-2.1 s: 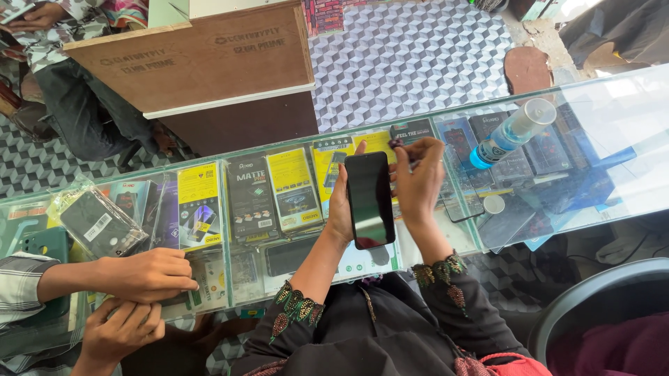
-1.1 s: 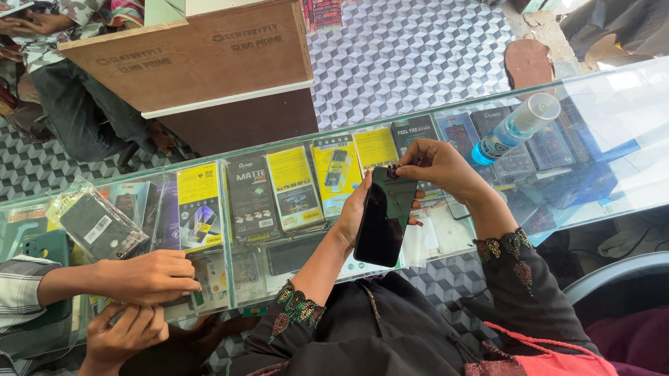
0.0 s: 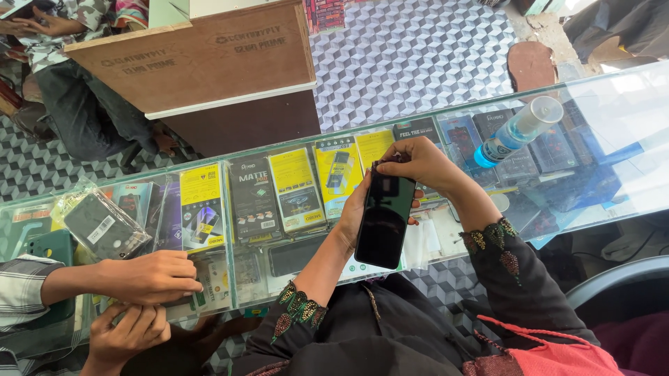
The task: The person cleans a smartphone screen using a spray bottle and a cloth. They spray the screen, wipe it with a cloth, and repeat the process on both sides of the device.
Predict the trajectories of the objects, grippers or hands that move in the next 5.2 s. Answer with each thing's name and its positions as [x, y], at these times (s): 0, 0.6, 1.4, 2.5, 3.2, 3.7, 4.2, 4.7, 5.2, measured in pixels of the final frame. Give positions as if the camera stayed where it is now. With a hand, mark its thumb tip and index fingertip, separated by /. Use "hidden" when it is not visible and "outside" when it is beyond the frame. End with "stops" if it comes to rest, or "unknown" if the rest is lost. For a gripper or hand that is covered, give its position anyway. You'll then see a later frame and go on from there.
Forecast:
black smartphone: [385, 216] [384, 217] [378, 211] [369, 197] [372, 199] [373, 199] [373, 199] [374, 200] [377, 204]
small dark purple cloth: [377, 166] [379, 170] [396, 166] hidden hidden hidden hidden hidden hidden
left hand: [367, 169]/[410, 176] [364, 169]/[407, 174] [356, 166]/[395, 167] [332, 160]/[379, 155] [337, 161]/[384, 156] [337, 161]/[386, 158] [337, 162]/[386, 157] [339, 162]/[389, 157] [348, 163]/[396, 164]
right hand: [383, 170]/[380, 167] [387, 169]/[381, 164] [397, 168]/[382, 155] [398, 194]/[389, 184] [405, 199]/[396, 187] [404, 199]/[396, 190] [405, 202]/[397, 191] [405, 205]/[398, 195] [446, 168]/[449, 150]

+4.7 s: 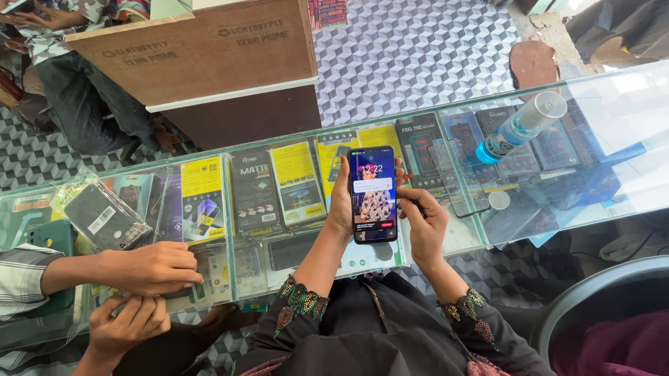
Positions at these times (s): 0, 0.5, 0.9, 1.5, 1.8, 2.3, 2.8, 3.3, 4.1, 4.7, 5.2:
black smartphone: [373, 195] [377, 199] [385, 206] [387, 207] [387, 207] [385, 206] [385, 206] [381, 202] [396, 198] stops
left hand: [339, 157]/[389, 153] [348, 157]/[396, 160] [361, 162]/[403, 164] [364, 162]/[404, 165] [360, 161]/[404, 167] [361, 160]/[404, 165] [360, 160]/[399, 165] [352, 159]/[398, 162] [359, 174]/[364, 158] stops
right hand: [404, 200]/[398, 190] [445, 164]/[448, 146] [405, 153]/[398, 135] [399, 165]/[402, 161] [398, 165]/[386, 157] [394, 161]/[385, 158] [393, 162]/[383, 159] [428, 147]/[421, 142] [410, 204]/[400, 196] [407, 205]/[398, 197] [406, 207]/[400, 202]

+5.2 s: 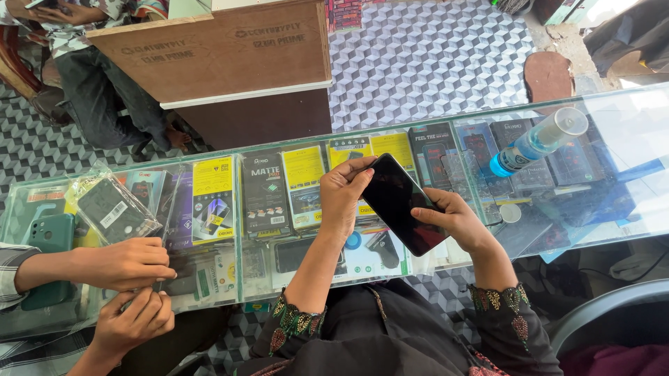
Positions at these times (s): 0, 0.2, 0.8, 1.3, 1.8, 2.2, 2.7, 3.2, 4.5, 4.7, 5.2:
black smartphone: [403, 205] [404, 204] [403, 208] [402, 214] [402, 214] [403, 214] [404, 217] [382, 201] [385, 200] [383, 199] [388, 207]
blue spray bottle: [531, 146] [531, 146] [531, 146] [531, 146] [531, 146] [531, 146] [531, 146] [531, 146] [518, 148] [470, 164] [455, 175]
clear plastic bottle cap: [567, 123] [567, 123] [567, 123] [567, 123] [567, 123] [567, 123] [567, 123] [567, 123] [557, 128] [517, 138] [499, 142]
left hand: [370, 173]/[375, 160] [370, 175]/[375, 160] [372, 174]/[379, 161] [370, 174]/[379, 167] [373, 173]/[380, 161] [373, 174]/[381, 161] [380, 165]/[381, 167] [336, 160]/[388, 153] [349, 157]/[398, 159] [368, 163]/[395, 164] [396, 181]/[392, 173]
right hand: [416, 212]/[409, 206] [416, 213]/[409, 208] [414, 216]/[412, 214] [414, 220]/[409, 215] [413, 220]/[409, 217] [413, 220]/[409, 217] [413, 221]/[406, 216] [394, 206]/[383, 200] [513, 130]/[559, 119] [476, 154]/[493, 131] [467, 162]/[471, 135]

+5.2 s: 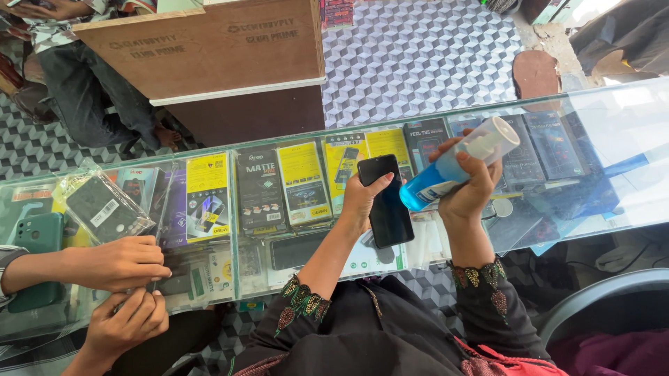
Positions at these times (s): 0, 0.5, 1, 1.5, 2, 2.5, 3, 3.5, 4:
blue spray bottle: [452, 169] [460, 191] [455, 202] [414, 181] [431, 211] [395, 192] [375, 182] [425, 211] [425, 220]
clear plastic bottle cap: [495, 137] [501, 163] [496, 174] [436, 154] [467, 165] [515, 135] [454, 172] stops
left hand: [391, 177]/[388, 169] [385, 174]/[359, 158] [381, 173]/[352, 148] [419, 222]/[403, 175] [428, 238]/[435, 218] [410, 224]/[394, 194] [393, 204]/[369, 179] [376, 185]/[374, 187] [331, 160]/[344, 166]
right hand: [462, 157]/[466, 130] [469, 183]/[474, 154] [462, 193]/[468, 164] [419, 159]/[430, 144] [468, 171]/[444, 161] [502, 131]/[509, 122] [440, 169]/[487, 149] [408, 203]/[447, 146] [398, 205]/[392, 161]

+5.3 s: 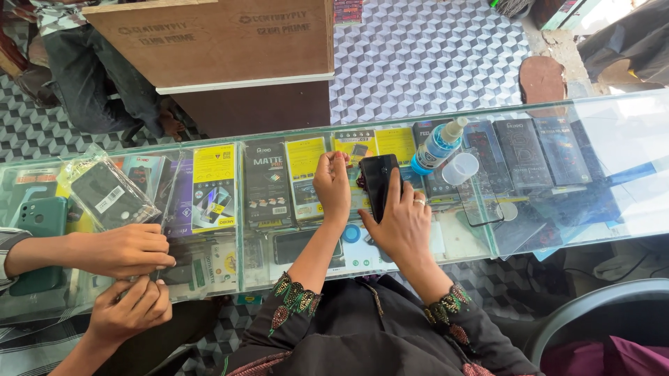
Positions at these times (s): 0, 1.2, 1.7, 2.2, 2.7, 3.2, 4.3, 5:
small dark purple cloth: [362, 182] hidden hidden hidden hidden hidden [366, 163] [365, 163]
left hand: [340, 154]/[345, 156] [348, 153]/[387, 153] [351, 155]/[382, 150] [351, 156]/[382, 150] [360, 158]/[400, 171] [361, 158]/[406, 175] [371, 163]/[409, 185] [366, 162]/[409, 174]
right hand: [363, 211]/[401, 170] [373, 182]/[383, 151] [374, 178]/[389, 145] [376, 174]/[376, 149] [399, 155]/[421, 151] [399, 159]/[420, 147] [395, 160]/[406, 144] [398, 161]/[403, 144]

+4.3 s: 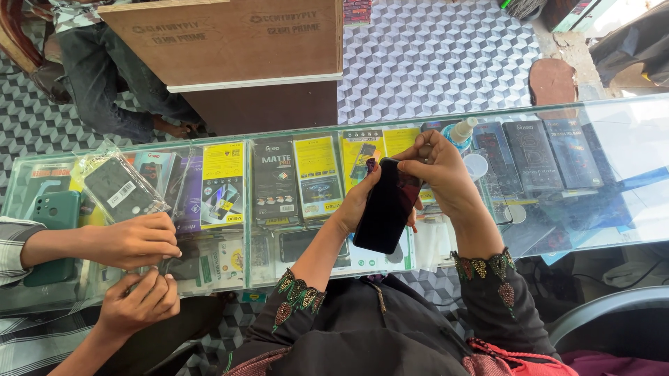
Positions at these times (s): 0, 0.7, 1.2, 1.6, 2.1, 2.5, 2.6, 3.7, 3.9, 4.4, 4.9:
black smartphone: [387, 207] [387, 206] [380, 199] [377, 197] [375, 194] [372, 189] [368, 187] [374, 191] stops
small dark purple cloth: [372, 165] [371, 165] hidden hidden hidden hidden hidden [398, 161] [380, 174] [372, 177] [371, 162]
left hand: [377, 165]/[415, 187] [373, 164]/[415, 177] [361, 157]/[405, 167] [360, 158]/[392, 161] [358, 158]/[389, 158] [347, 154]/[391, 160] [341, 153]/[384, 160] [348, 156]/[393, 162] [350, 161]/[389, 147] stops
right hand: [401, 163]/[413, 147] [404, 164]/[409, 147] [410, 164]/[415, 150] [396, 177]/[400, 154] [390, 181]/[402, 151] [417, 180]/[411, 170] [406, 185]/[401, 173] [404, 183]/[400, 168] [387, 199]/[376, 180] [380, 203]/[367, 183] [377, 188]/[367, 169]

